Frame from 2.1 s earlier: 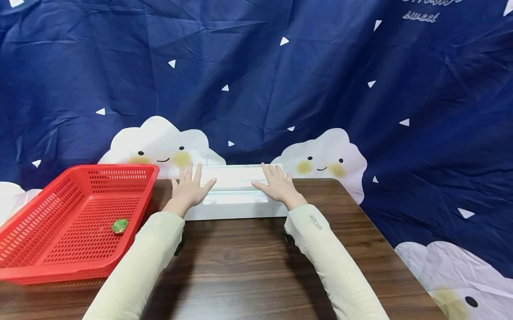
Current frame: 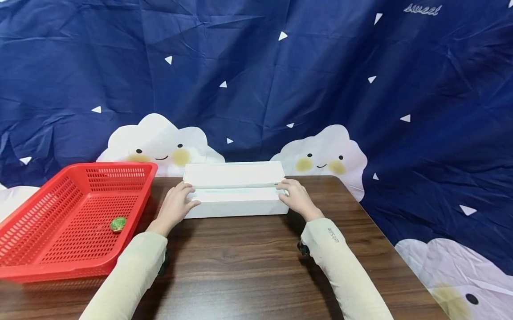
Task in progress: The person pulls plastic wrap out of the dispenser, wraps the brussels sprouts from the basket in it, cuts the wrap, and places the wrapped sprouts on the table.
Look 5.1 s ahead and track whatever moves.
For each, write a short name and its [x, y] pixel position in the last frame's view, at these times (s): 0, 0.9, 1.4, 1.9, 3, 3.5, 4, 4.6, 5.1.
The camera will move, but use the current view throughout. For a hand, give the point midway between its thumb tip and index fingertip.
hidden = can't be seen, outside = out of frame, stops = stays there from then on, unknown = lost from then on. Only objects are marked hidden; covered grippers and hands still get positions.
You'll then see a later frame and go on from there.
left hand: [204, 196] [197, 197] [198, 195] [197, 195] [194, 183] [193, 181] [193, 181] [191, 179] [189, 178]
right hand: [285, 191] [285, 191] [285, 190] [286, 190] [289, 183] [290, 180] [293, 179] [295, 180] [298, 179]

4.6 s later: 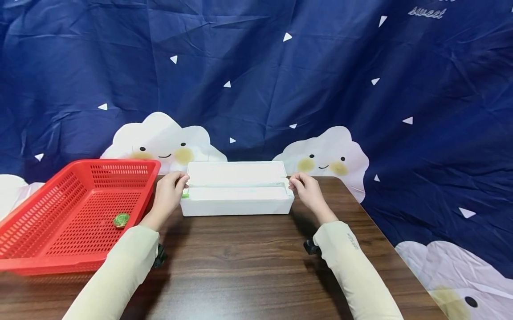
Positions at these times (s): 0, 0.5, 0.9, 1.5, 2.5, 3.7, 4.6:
clear plastic wrap: [238, 188] [238, 189] [238, 189] [238, 192] [238, 206] [238, 236] [239, 239]
left hand: [194, 177] [192, 176] [190, 176] [186, 181] [182, 208] [190, 261] [192, 268]
right hand: [297, 180] [300, 180] [303, 179] [308, 187] [312, 212] [304, 254] [300, 261]

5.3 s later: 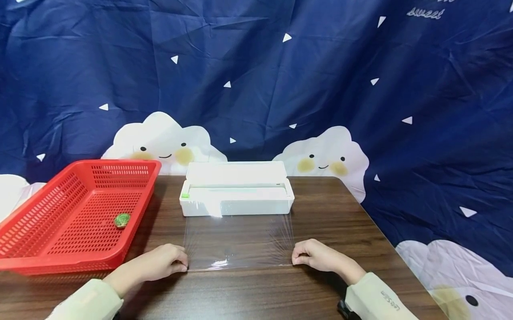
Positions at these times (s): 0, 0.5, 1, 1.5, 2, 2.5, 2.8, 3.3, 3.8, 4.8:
left hand: [191, 270] [194, 265] [195, 259] [194, 266] [195, 265] [195, 263] [195, 262] [197, 260] [202, 242] [147, 174]

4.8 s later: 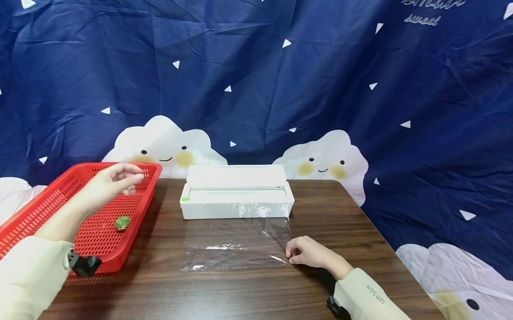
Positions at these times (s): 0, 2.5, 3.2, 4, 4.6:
green brussels sprout: [123, 222] hidden [133, 188] [156, 174] [182, 175]

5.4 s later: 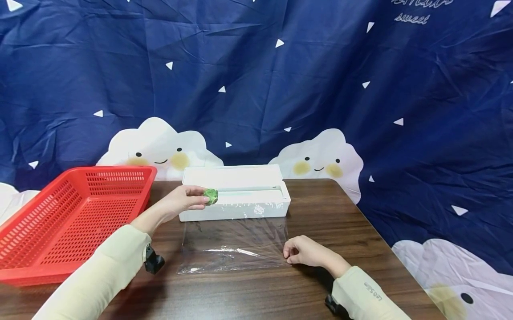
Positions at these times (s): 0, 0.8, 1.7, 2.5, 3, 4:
clear plastic wrap: [235, 244] [238, 243] [249, 236] [245, 234] stops
green brussels sprout: [211, 196] [227, 221] [239, 242] [242, 248] stops
left hand: [215, 196] [231, 220] [245, 242] [248, 247] stops

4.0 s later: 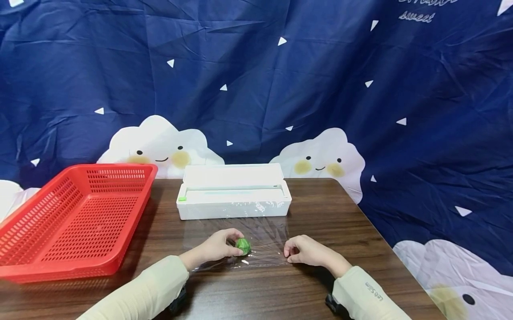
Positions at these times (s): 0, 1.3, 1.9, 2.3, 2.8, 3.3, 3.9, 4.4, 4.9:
clear plastic wrap: [246, 233] [239, 235] [236, 237] [237, 237] [237, 236] [236, 233] [235, 228] stops
left hand: [250, 246] [238, 246] [203, 267] [197, 269] [198, 262] [198, 254] [198, 241] [200, 236] [200, 234]
right hand: [295, 259] [294, 259] [294, 263] [295, 263] [295, 260] [295, 255] [293, 242] [292, 236] [291, 232]

